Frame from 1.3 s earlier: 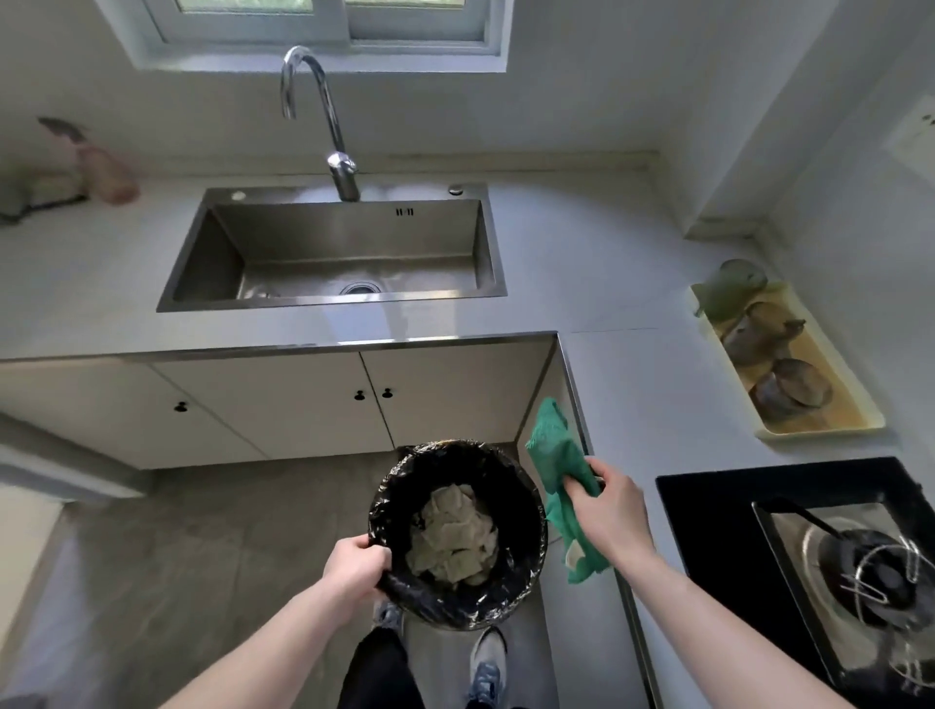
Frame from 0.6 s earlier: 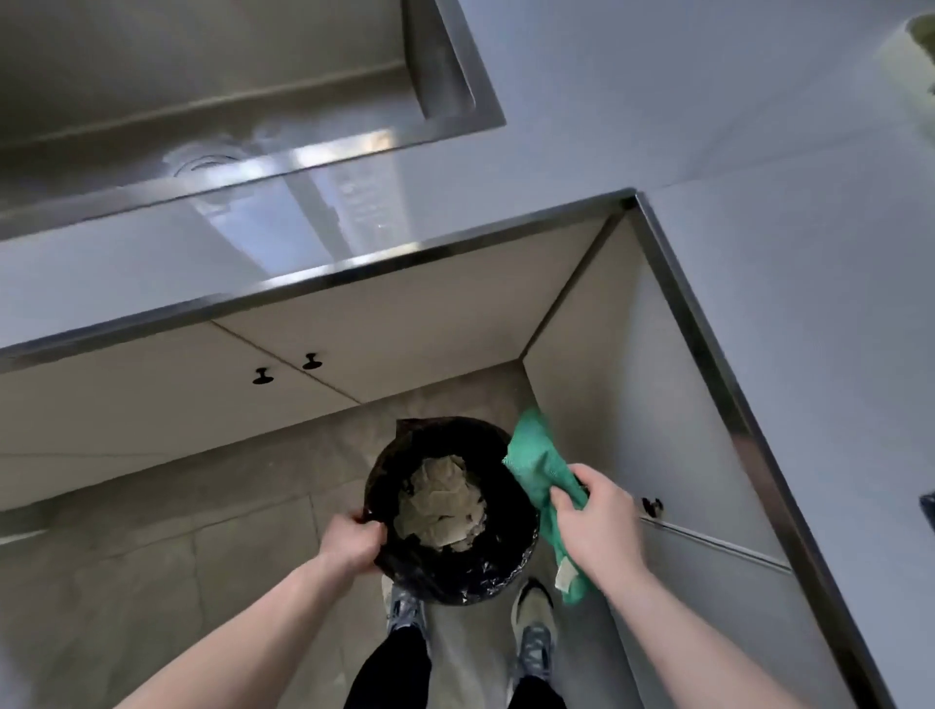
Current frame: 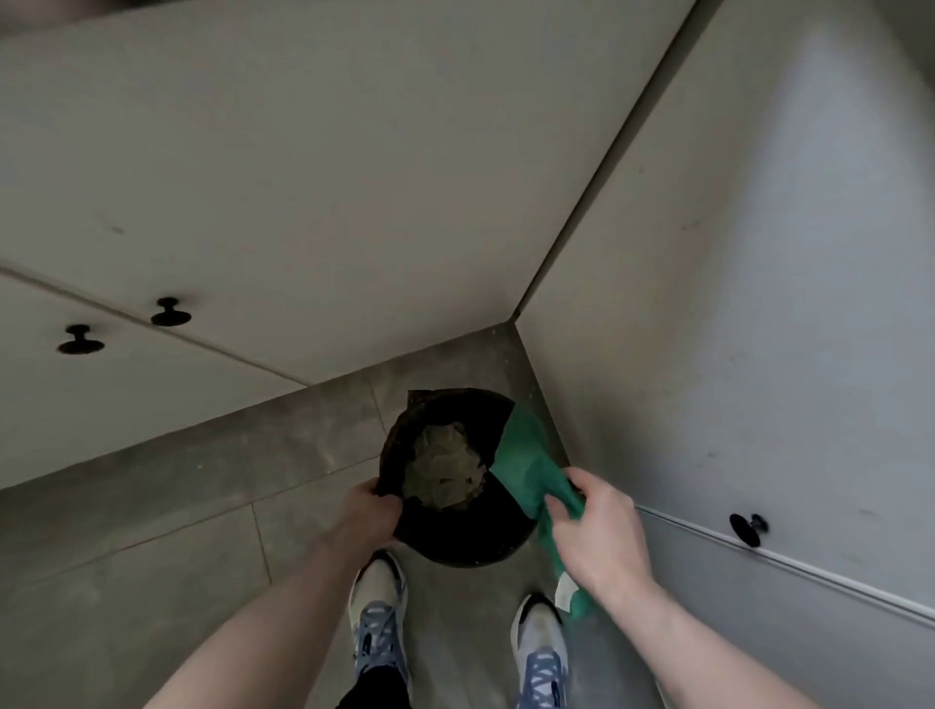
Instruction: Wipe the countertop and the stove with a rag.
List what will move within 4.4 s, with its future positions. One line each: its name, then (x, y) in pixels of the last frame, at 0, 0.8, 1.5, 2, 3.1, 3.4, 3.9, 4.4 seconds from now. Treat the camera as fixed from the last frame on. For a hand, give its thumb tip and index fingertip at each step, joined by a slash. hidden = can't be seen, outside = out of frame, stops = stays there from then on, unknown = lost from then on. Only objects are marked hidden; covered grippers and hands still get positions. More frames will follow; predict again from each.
black-lined trash bin: (460, 477) (413, 504) (413, 504) hidden hidden hidden hidden hidden
green rag: (538, 479) (506, 582) hidden hidden hidden hidden hidden hidden
left hand: (390, 505)/(399, 490) outside/(272, 638) unknown
right hand: (554, 497)/(546, 478) (540, 617)/(514, 599) unknown

